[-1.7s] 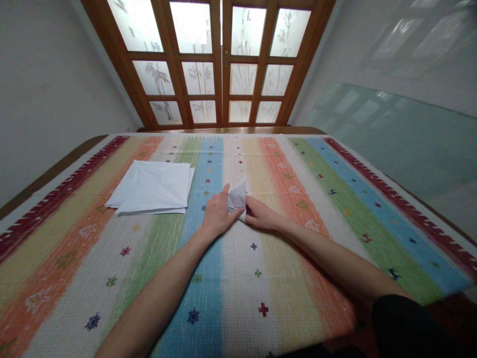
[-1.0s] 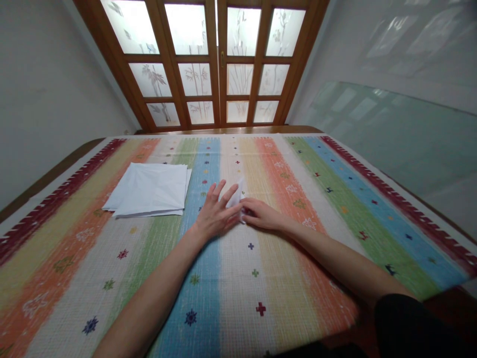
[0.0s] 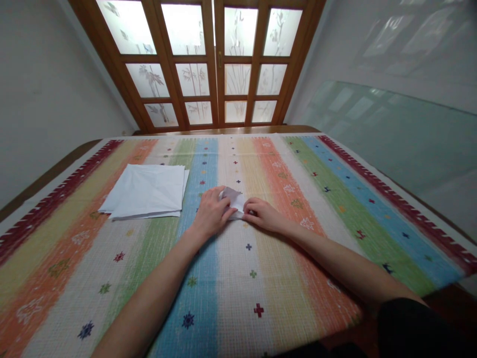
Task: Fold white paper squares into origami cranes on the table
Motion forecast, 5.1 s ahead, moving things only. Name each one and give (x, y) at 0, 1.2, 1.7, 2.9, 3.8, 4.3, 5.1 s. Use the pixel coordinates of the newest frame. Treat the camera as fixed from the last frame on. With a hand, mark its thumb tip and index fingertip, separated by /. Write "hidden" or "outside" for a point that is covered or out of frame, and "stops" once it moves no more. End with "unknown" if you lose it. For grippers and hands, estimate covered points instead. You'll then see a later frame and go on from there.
left hand: (235, 208)/(230, 207) (222, 198)/(227, 196) (225, 195)/(227, 183) (229, 218)/(229, 214) (221, 217)/(230, 208) (231, 228)/(229, 208) (225, 221)/(231, 210)
right hand: (242, 216)/(245, 219) (245, 212)/(241, 213) (244, 210)/(229, 213) (238, 203)/(236, 191) (238, 211)/(229, 211) (245, 226)/(235, 221) (243, 204)/(238, 205)

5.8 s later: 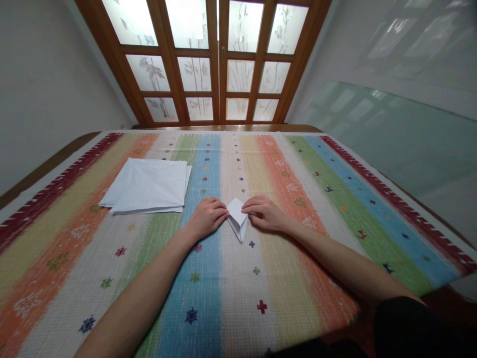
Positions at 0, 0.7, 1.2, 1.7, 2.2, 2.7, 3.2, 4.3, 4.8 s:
partly folded white paper crane: (238, 217) (237, 214) (238, 213) (237, 213) (236, 214) (235, 206) (235, 209) (235, 211) (233, 207)
left hand: (230, 215)/(228, 217) (229, 208)/(224, 211) (229, 210)/(232, 207) (227, 210)/(226, 202) (228, 209)/(227, 205) (224, 211)/(228, 211) (227, 210)/(225, 208) (224, 214)/(221, 217) (247, 236)/(241, 215)
right hand: (249, 216)/(240, 216) (244, 207)/(248, 213) (246, 205)/(246, 203) (246, 208)/(246, 207) (246, 210)/(240, 205) (244, 208)/(240, 213) (241, 205)/(238, 197) (244, 215)/(242, 216) (249, 220)/(243, 216)

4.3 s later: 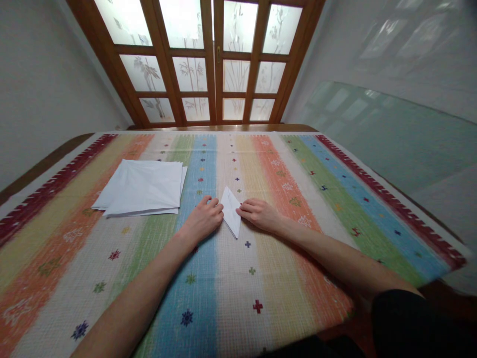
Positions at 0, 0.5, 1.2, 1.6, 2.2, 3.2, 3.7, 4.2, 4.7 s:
partly folded white paper crane: (231, 211) (229, 207) (230, 207) (228, 204) (224, 212) (221, 208) (221, 215) (229, 208) (227, 208)
left hand: (220, 214)/(217, 218) (242, 236)/(237, 216) (244, 239)/(235, 213) (234, 219)/(232, 222) (214, 190)/(211, 194) (220, 197)/(223, 195) (223, 199)/(226, 198) (229, 220)/(225, 221) (221, 212)/(216, 215)
right hand: (240, 215)/(238, 216) (245, 220)/(239, 216) (241, 207)/(241, 208) (246, 207)/(235, 199) (230, 221)/(232, 224) (240, 207)/(238, 195) (233, 214)/(225, 215) (234, 218)/(238, 218) (232, 209)/(237, 212)

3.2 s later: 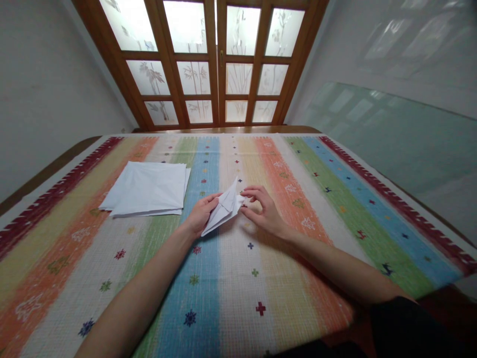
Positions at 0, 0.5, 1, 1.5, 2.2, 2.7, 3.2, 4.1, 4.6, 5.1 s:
left hand: (224, 198)/(226, 197) (227, 201)/(230, 200) (232, 221)/(228, 222) (224, 213)/(219, 216) (246, 238)/(235, 214) (247, 238)/(234, 214) (246, 237)/(231, 214) (245, 238)/(227, 211) (226, 216)/(225, 218) (223, 211)/(225, 211)
right hand: (243, 208)/(241, 196) (236, 216)/(229, 216) (238, 219)/(241, 220) (235, 210)/(240, 214) (236, 211)/(243, 212) (235, 204)/(227, 195) (235, 205)/(234, 210) (250, 209)/(240, 211) (238, 208)/(232, 201) (240, 202)/(238, 204)

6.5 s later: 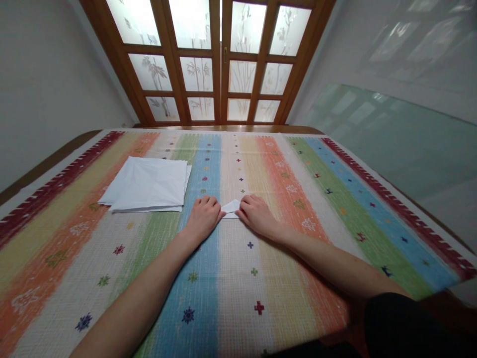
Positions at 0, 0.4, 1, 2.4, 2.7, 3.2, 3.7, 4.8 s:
left hand: (224, 213)/(218, 213) (242, 232)/(234, 207) (244, 241)/(242, 213) (240, 245)/(223, 213) (228, 233)/(207, 211) (248, 245)/(233, 209) (248, 245)/(238, 210) (249, 245)/(240, 212)
right hand: (235, 211)/(241, 213) (235, 210)/(239, 211) (241, 203)/(239, 193) (234, 214)/(231, 212) (234, 213)/(230, 212) (239, 210)/(233, 211) (250, 209)/(244, 205) (246, 207)/(241, 206)

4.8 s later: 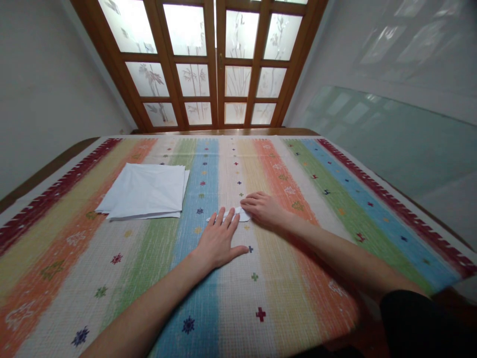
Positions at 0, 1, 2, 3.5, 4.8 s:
partly folded white paper crane: (239, 214) (243, 213) (231, 206) (222, 197) (229, 207)
left hand: (249, 249)/(239, 216) (240, 224)/(237, 220) (230, 202)/(225, 199) (228, 205)/(227, 213) (230, 206)/(216, 196)
right hand: (245, 211)/(240, 209) (257, 209)/(256, 194) (230, 210)/(232, 210) (233, 217)/(224, 213) (231, 204)/(233, 206)

